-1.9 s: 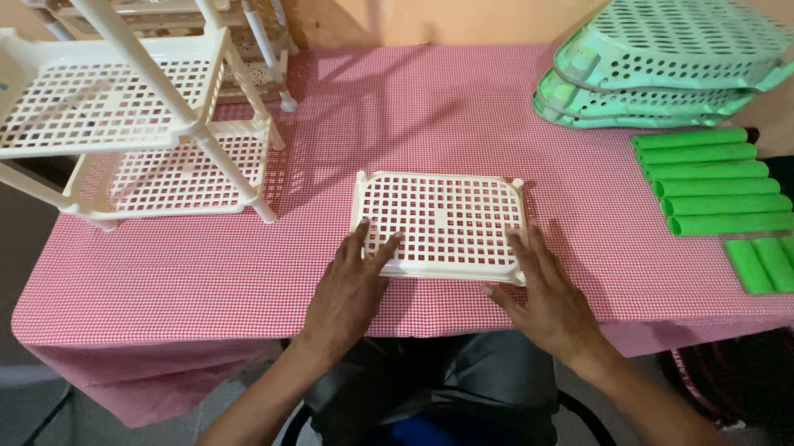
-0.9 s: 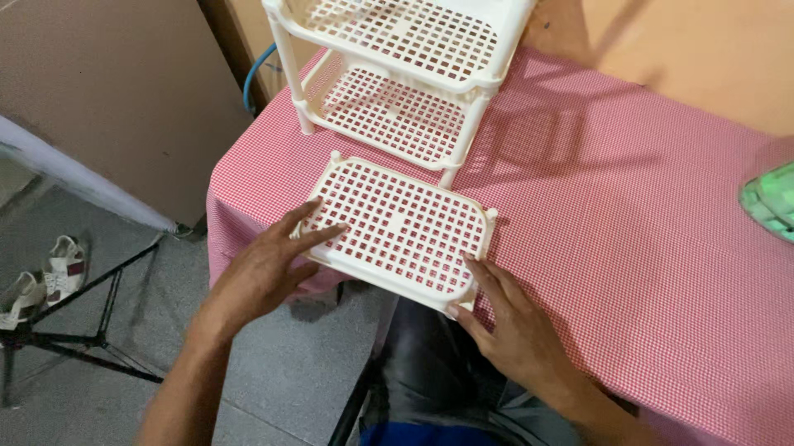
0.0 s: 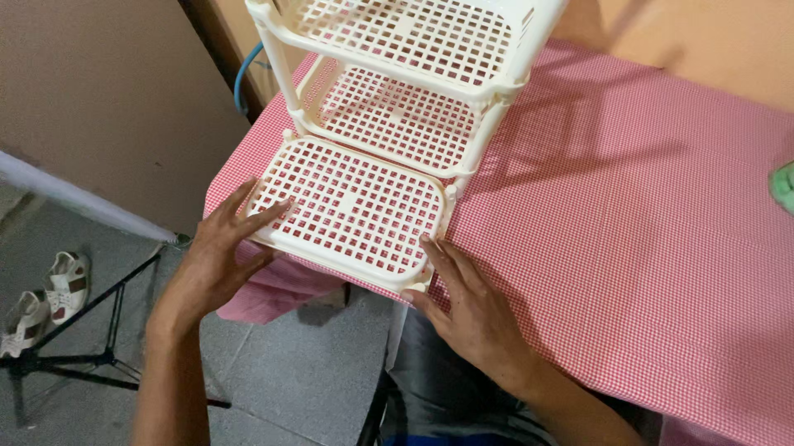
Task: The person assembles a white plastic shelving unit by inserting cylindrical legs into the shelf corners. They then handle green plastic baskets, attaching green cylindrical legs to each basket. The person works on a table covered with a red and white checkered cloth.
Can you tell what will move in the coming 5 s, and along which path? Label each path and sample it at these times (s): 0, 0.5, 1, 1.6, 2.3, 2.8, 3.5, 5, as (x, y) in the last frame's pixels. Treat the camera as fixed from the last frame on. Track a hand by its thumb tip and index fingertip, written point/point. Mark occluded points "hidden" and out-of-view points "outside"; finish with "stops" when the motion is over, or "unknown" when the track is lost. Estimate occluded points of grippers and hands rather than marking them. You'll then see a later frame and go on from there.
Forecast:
white perforated rectangular shelf tray: (349, 207) (379, 207) stops
pale mint triangular basket: (787, 183) (787, 183) (787, 183) (787, 183) outside outside outside (737, 100)
bright green triangular basket: outside outside outside outside outside outside outside (643, 174)
left hand: (278, 265)/(289, 211) (433, 301)/(426, 241) (671, 378)/(686, 312) outside outside (786, 184)/outside outside (588, 118)/(582, 94)
right hand: (407, 303)/(428, 236) (491, 307)/(527, 250) (673, 358)/(727, 325) outside outside outside outside outside

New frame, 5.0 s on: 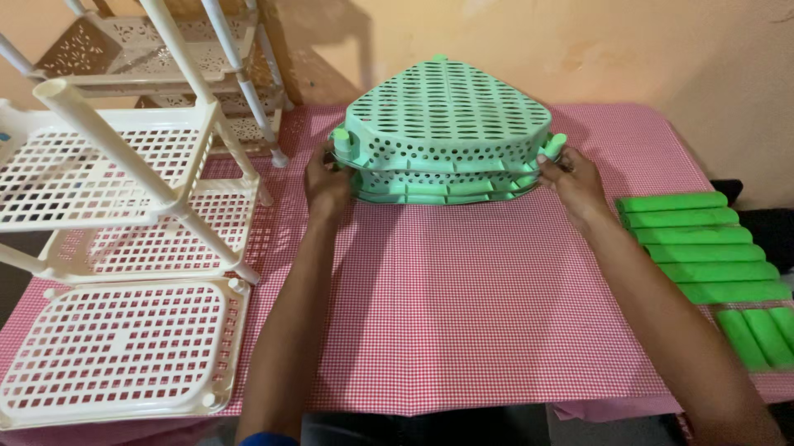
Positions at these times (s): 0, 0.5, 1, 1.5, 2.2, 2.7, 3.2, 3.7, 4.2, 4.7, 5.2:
pale mint triangular basket: (447, 114) (437, 111) (438, 108) (429, 109) (433, 110) (436, 112) (439, 113) (441, 110) (443, 101) stops
bright green triangular basket: (444, 183) (435, 181) (436, 180) (428, 181) (432, 182) (435, 186) (439, 183) (441, 180) (443, 172) (440, 174) (433, 140)
left hand: (355, 161)/(341, 143) (338, 153)/(333, 141) (328, 153)/(332, 142) (329, 151)/(318, 136) (342, 150)/(307, 136) (347, 148)/(313, 134) (355, 143)/(317, 129) (359, 148)/(316, 132) (353, 147)/(320, 133) (351, 150)/(319, 137) (421, 185)/(400, 138)
right hand: (541, 156)/(538, 153) (531, 150)/(530, 147) (534, 151)/(535, 144) (518, 155)/(532, 137) (528, 154)/(553, 133) (528, 158)/(552, 134) (531, 155)/(558, 132) (532, 155)/(558, 132) (538, 148)/(556, 127) (536, 151)/(555, 130) (489, 176)/(521, 133)

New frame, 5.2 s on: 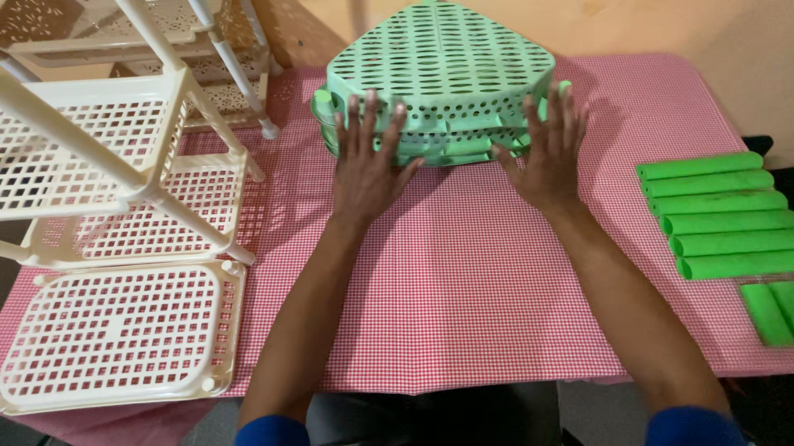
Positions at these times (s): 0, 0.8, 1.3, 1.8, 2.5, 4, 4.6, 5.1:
pale mint triangular basket: (440, 63) (448, 98) (477, 143) (466, 252) (457, 278) (454, 281) (457, 281) (461, 269)
left hand: (421, 158)/(398, 106) (410, 179)/(422, 165) (415, 234)/(374, 142) (399, 354)/(357, 270) (395, 365)/(336, 288) (384, 361)/(331, 292) (387, 364)/(329, 297) (451, 378)/(407, 309)
right hand: (494, 147)/(530, 99) (485, 157)/(472, 133) (501, 194)/(479, 174) (486, 311)/(472, 299) (456, 383)/(463, 326) (460, 388)/(478, 325) (463, 391)/(481, 327) (452, 368)/(472, 312)

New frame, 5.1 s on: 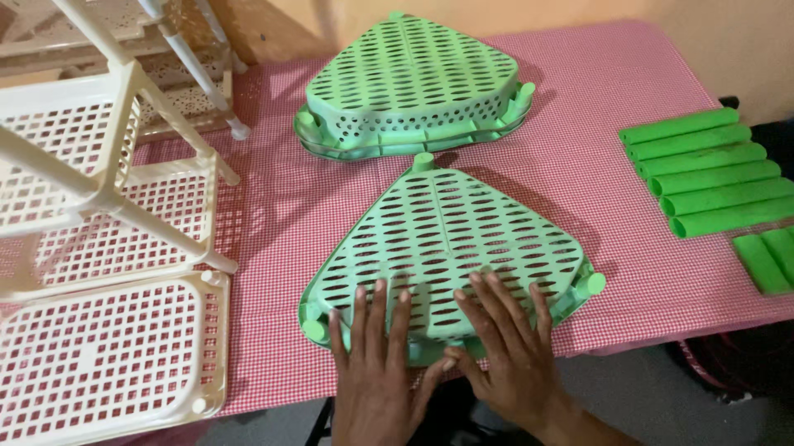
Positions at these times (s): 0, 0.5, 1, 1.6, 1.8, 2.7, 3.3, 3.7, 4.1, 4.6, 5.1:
pale mint triangular basket: (447, 251) (447, 251) (447, 252) (534, 208) (598, 154) (620, 55) (628, 50) stops
bright green triangular basket: (413, 84) (413, 84) (413, 84) (413, 84) (413, 84) (413, 84) (413, 84) (413, 84) (404, 70) (395, 101) (404, 218)
left hand: (448, 361)/(397, 296) (475, 321)/(435, 255) (408, 346)/(347, 246) (479, 312)/(416, 202) (540, 249)/(476, 136) (584, 102)/(539, 47) (588, 86)/(564, 13) (487, 91)/(441, 20) (364, 148)/(307, 75) (342, 176)/(285, 117) (326, 317)/(271, 241)
right hand: (448, 350)/(463, 292) (489, 315)/(514, 254) (507, 332)/(541, 228) (608, 305)/(647, 199) (657, 243)/(705, 139) (657, 63)/(681, 32) (647, 57)/(685, 8) (514, 111)/(534, 44) (452, 147)/(454, 77) (450, 170)/(447, 106) (467, 297)/(464, 240)

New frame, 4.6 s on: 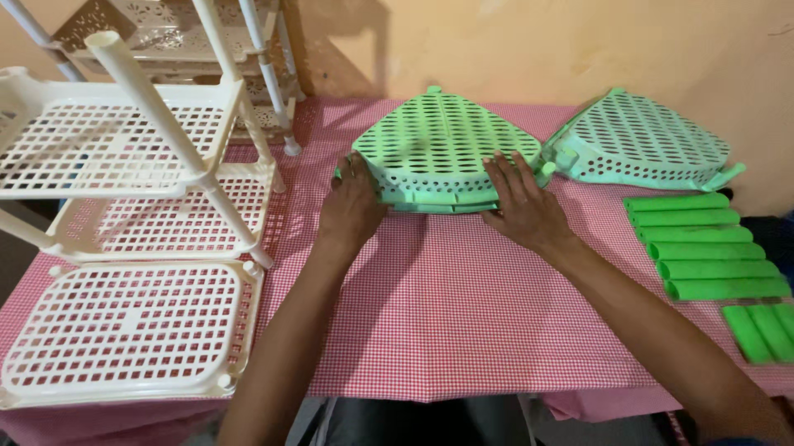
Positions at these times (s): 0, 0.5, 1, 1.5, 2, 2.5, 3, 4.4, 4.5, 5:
bright green triangular basket: (445, 149) (449, 247) (457, 243) stops
short green cylindrical leg: (747, 334) (747, 334) (747, 334) (747, 334) (736, 307) (722, 318) (662, 320) (383, 339) (366, 326) (330, 271)
left hand: (388, 205)/(350, 149) (370, 327)/(332, 252) (572, 368)/(550, 289) (736, 362)/(745, 299) (732, 347)/(743, 307) (711, 368)/(728, 323) (670, 358)/(677, 324) (384, 366)/(366, 326) (376, 348)/(361, 310) (322, 291)/(313, 255)
right hand: (483, 213)/(490, 159) (495, 327)/(502, 273) (575, 348)/(611, 291) (754, 346)/(787, 322) (746, 348)/(766, 334) (724, 359)/(738, 337) (659, 359)/(675, 339) (392, 352)/(384, 317) (376, 341)/(374, 304) (335, 292)/(340, 261)

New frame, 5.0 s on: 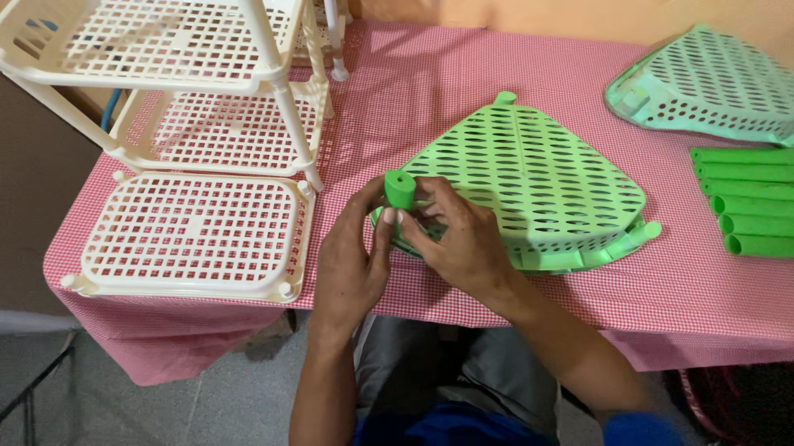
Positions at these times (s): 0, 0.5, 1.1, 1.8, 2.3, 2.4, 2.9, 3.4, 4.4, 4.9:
short green cylindrical leg: (399, 193) (394, 189) (391, 193) (389, 205) (393, 208) (394, 208) (399, 200) (399, 200) hidden hidden
left hand: (392, 211)/(384, 175) (385, 207)/(380, 177) (399, 210)/(369, 161) (398, 219)/(386, 172) (405, 224)/(387, 170) (405, 225)/(387, 172) (434, 246)/(425, 199) (564, 258)/(574, 212) (782, 329)/outside (759, 341)/(791, 276)
right hand: (400, 216)/(407, 186) (393, 215)/(404, 178) (400, 232)/(407, 173) (422, 229)/(403, 182) (420, 235)/(406, 184) (418, 238)/(408, 185) (439, 252)/(439, 197) (556, 264)/(578, 206) outside outside

